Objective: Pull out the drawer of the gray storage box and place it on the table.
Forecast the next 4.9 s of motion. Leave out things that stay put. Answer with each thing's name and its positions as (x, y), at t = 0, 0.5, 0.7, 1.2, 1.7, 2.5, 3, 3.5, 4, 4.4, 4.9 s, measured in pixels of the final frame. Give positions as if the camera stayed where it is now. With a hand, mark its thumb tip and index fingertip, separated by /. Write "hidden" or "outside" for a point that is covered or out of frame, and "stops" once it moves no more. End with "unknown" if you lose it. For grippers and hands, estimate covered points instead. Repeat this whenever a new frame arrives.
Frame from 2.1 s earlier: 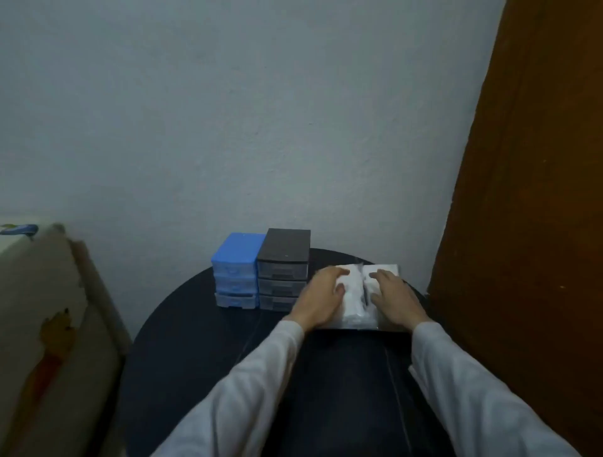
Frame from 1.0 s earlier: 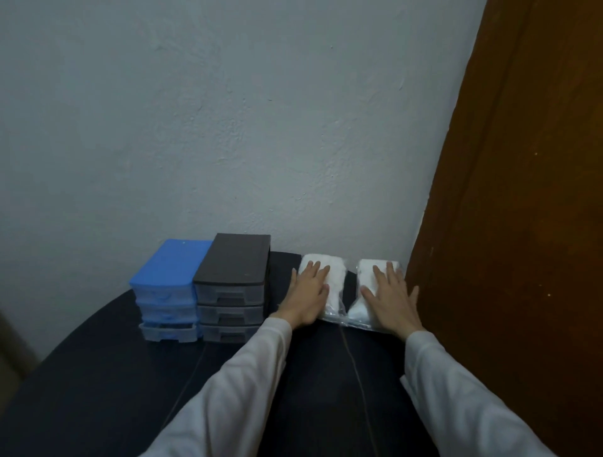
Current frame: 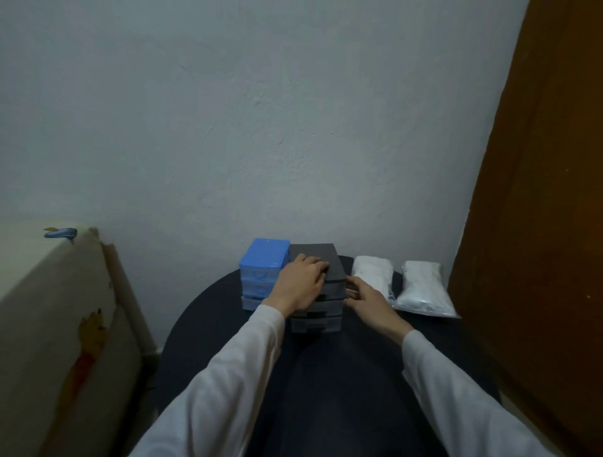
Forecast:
gray storage box: (316, 285) (340, 314) (340, 313) (336, 313) (336, 313) (338, 308) (334, 305) (330, 301) stops
clear plastic drawer: (323, 291) (323, 291) (361, 322) (355, 320) (358, 324) (363, 336) (365, 339) (369, 348) (427, 355) (424, 356) (435, 354)
clear plastic drawer: (318, 309) (318, 309) (318, 309) (318, 309) (318, 309) (318, 309) (318, 309) (318, 309) (318, 309) (318, 309) (337, 328)
left hand: (324, 268)/(327, 256) (357, 294)/(363, 280) (355, 293)/(361, 283) (349, 293)/(358, 283) (348, 292)/(359, 285) (343, 290)/(359, 284) (360, 297)/(368, 279) (353, 290)/(361, 276) (346, 288)/(356, 273) stops
right hand: (344, 300)/(337, 277) (372, 325)/(376, 292) (364, 323)/(375, 295) (370, 301)/(370, 299) (382, 304)/(376, 306) (396, 315)/(390, 324) (381, 317)/(370, 302) (387, 320)/(377, 303) (445, 335)/(437, 323) (422, 321)/(418, 303) (357, 310)/(359, 313)

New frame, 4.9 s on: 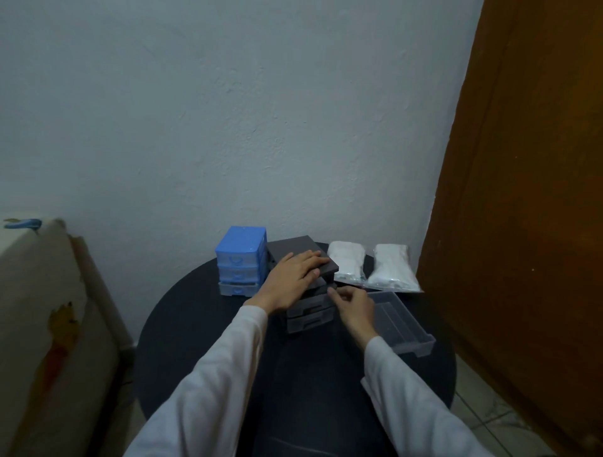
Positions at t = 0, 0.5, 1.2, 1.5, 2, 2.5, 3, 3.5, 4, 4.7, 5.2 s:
gray storage box: (302, 281) (302, 281) (299, 280) (298, 280) (292, 280) (282, 282) stops
clear plastic drawer: (310, 304) (318, 318) (322, 329) (341, 344) (350, 349) (335, 340) stops
clear plastic drawer with white label: (310, 321) (310, 321) (310, 321) (310, 321) (310, 321) (310, 321) (266, 325) (271, 326) (260, 345) (263, 350) (265, 374)
left hand: (317, 267)/(328, 254) (316, 266)/(327, 254) (313, 265)/(323, 254) (310, 265)/(321, 254) (293, 269)/(313, 253) (242, 286)/(250, 259) (256, 318)/(254, 304) (257, 310)/(253, 316) (237, 323)/(237, 320) (234, 337)/(244, 317) (231, 365)/(237, 340)
right hand: (329, 288)/(332, 292) (344, 309)/(346, 302) (348, 311)/(339, 303) (364, 320)/(354, 309) (365, 330)/(363, 309) (302, 264)/(298, 248) (269, 273)/(266, 252) (269, 276)/(265, 254) (268, 274)/(265, 253) (263, 275)/(261, 253) (263, 274)/(262, 253)

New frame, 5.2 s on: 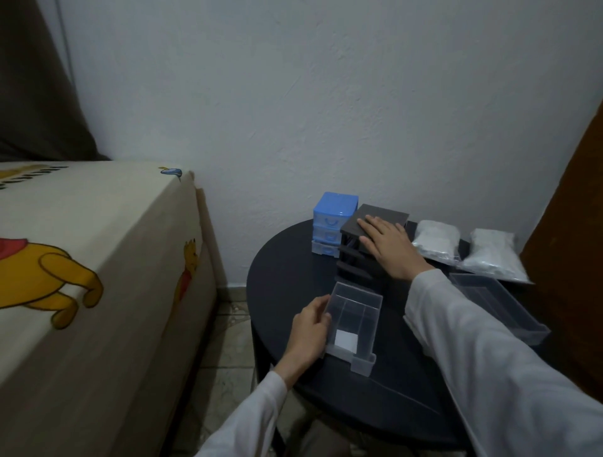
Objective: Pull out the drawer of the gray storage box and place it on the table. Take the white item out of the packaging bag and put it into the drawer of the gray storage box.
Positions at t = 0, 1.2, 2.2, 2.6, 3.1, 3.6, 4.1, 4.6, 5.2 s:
gray storage box: (372, 246) (389, 232) (385, 220) stops
clear plastic drawer: (499, 307) (499, 307) (499, 307) (499, 307) (421, 289) (395, 281) (389, 282) stops
clear plastic drawer: (434, 305) (434, 305) (434, 305) (448, 320) (367, 299) (341, 282) stops
clear plastic drawer with white label: (351, 326) (341, 332) (341, 332) (344, 326) (296, 293) (294, 281) (283, 278) stops
plastic bag of white pads: (494, 255) (494, 255) (494, 255) (494, 255) (494, 255) (494, 255) (494, 255) (496, 252) (517, 252)
left hand: (327, 308)/(332, 290) (379, 215)/(381, 204) (371, 241)/(378, 226) (335, 300)/(342, 275) (278, 277)/(283, 255) (277, 264)/(279, 245) (348, 235)/(357, 219) (478, 253)/(486, 241) (529, 272)/(520, 243)
right hand: (361, 236)/(360, 217) (386, 225)/(388, 203) (415, 253)/(412, 227) (446, 313)/(452, 276) (382, 292)/(388, 263) (349, 274)/(360, 260) (412, 256)/(418, 245) (508, 261)/(521, 255) (534, 250)/(540, 249)

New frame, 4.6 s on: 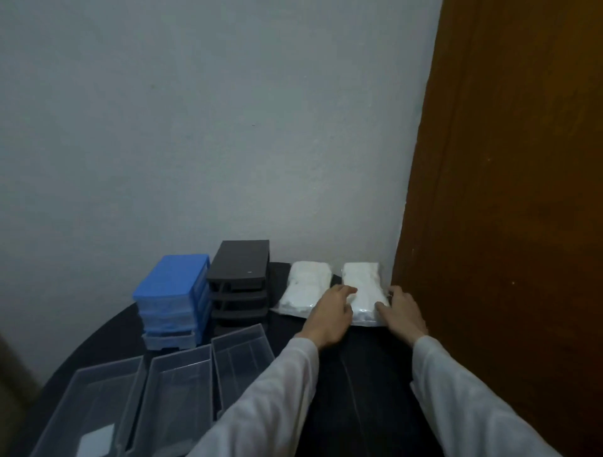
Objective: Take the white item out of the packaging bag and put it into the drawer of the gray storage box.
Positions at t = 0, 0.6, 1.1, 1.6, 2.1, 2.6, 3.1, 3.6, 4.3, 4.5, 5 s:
plastic bag of white pads: (364, 293) (380, 293) (394, 317) (378, 345) (377, 347) (383, 342) (380, 347) (369, 344) (393, 371) (396, 375) (396, 386)
left hand: (346, 302)/(352, 284) (393, 317)/(381, 283) (401, 312)/(400, 316) (385, 333)/(386, 333) (379, 331)/(390, 336) (388, 323)/(385, 340) (394, 314)/(381, 338) (345, 290)/(331, 315) (426, 340)/(434, 329) (433, 342)/(437, 335) (445, 379)/(472, 399)
right hand: (376, 302)/(387, 289) (394, 289)/(399, 284) (399, 281)/(409, 283) (380, 313)/(382, 338) (382, 323)/(384, 343) (388, 324)/(376, 332) (384, 312)/(378, 325) (415, 322)/(417, 340) (443, 368)/(435, 350) (452, 373)/(449, 347) (460, 391)/(453, 375)

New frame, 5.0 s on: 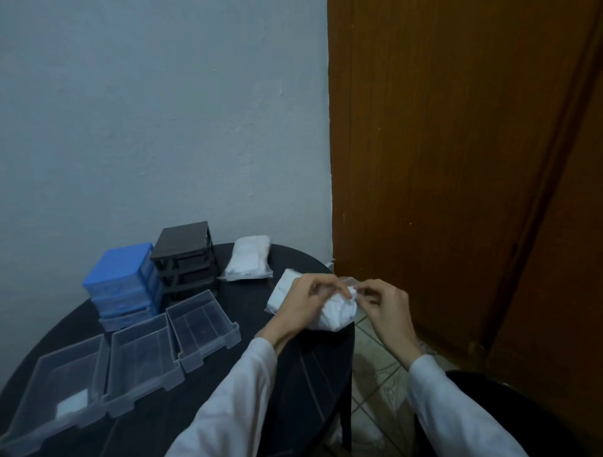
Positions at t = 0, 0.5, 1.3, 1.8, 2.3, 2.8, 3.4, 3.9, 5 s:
clear plastic drawer: (203, 328) (203, 328) (203, 328) (203, 328) (203, 328) (203, 328) (200, 324) (237, 338) (248, 337)
stack of white cotton pads: hidden hidden (340, 310) (347, 312) (355, 320) (365, 302) (305, 288) (267, 301) (240, 355)
left hand: (339, 285)/(354, 291) (344, 305)/(344, 287) (336, 313)/(346, 290) (338, 314)/(347, 291) (334, 314)/(347, 290) (341, 312)/(339, 270) (233, 326)/(239, 312) (245, 366)/(270, 348) (218, 353)/(215, 323)
right hand: (356, 295)/(350, 285) (341, 306)/(340, 297) (337, 311)/(342, 303) (340, 314)/(346, 311) (362, 320)/(357, 310) (370, 295)/(364, 292) (312, 280)/(306, 277) (275, 293)/(270, 286) (241, 340)/(230, 328)

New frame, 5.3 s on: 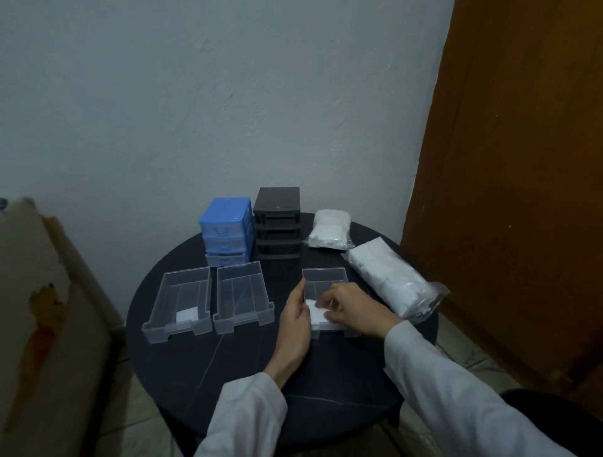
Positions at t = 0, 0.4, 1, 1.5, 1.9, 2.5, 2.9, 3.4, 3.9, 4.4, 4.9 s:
stack of white cotton pads: hidden hidden hidden (422, 296) (424, 295) (445, 303) (457, 281) (358, 274) (323, 275) (321, 286) (318, 287)
left hand: (303, 305)/(303, 276) (357, 289)/(368, 270) (431, 285)/(432, 287) (423, 295)/(427, 274) (422, 293)/(425, 272) (424, 293)/(434, 276) (415, 283)/(430, 263) (303, 290)/(311, 263) (307, 292)/(317, 273) (303, 293)/(305, 273) (303, 293)/(303, 274)
right hand: (324, 310)/(314, 300) (391, 273)/(380, 273) (437, 304)/(432, 293) (432, 297)/(429, 290) (423, 294)/(428, 291) (451, 299)/(450, 295) (470, 278)/(462, 273) (370, 266)/(366, 258) (335, 263)/(328, 260) (330, 276)/(320, 277) (319, 284)/(316, 280)

